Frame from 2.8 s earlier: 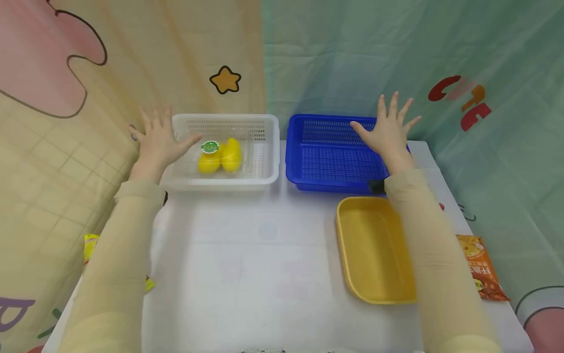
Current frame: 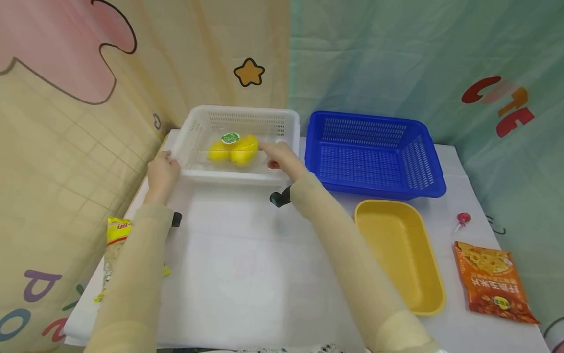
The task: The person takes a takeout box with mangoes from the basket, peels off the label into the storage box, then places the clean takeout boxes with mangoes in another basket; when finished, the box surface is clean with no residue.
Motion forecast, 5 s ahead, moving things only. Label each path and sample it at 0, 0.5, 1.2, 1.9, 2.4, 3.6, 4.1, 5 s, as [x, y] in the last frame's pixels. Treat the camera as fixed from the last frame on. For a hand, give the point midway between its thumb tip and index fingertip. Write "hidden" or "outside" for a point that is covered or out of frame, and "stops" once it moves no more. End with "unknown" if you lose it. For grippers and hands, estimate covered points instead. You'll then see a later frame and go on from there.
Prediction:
clear plastic takeout box with mangoes: [240, 147] [252, 145] [283, 230] stops
round green and white label: [230, 138] [251, 139] [280, 225] stops
left hand: [165, 155] [165, 154] [166, 153] [166, 152] [224, 197] [246, 216] stops
right hand: [260, 148] [303, 156] [330, 249] [326, 243] [327, 239] [279, 216] [271, 220] [269, 220]

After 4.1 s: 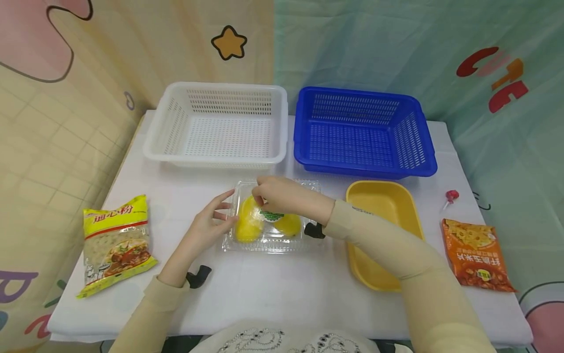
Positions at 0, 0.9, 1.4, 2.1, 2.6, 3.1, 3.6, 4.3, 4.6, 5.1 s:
round green and white label: [271, 213] [272, 215] [272, 213] [277, 195] [370, 211] [368, 217] stops
right hand: [260, 209] [258, 209] [258, 209] [280, 192] [375, 205] [377, 215] [374, 214] [395, 189] unknown

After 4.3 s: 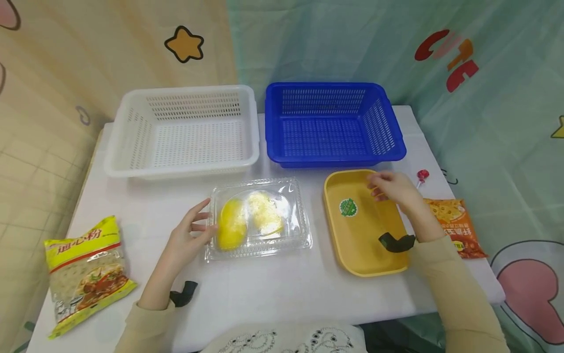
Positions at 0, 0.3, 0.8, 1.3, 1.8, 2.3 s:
clear plastic takeout box with mangoes: [257, 218] [257, 218] [261, 223] [295, 132] [324, 124] hidden
left hand: [210, 214] [210, 214] [211, 217] [240, 126] [286, 113] unknown

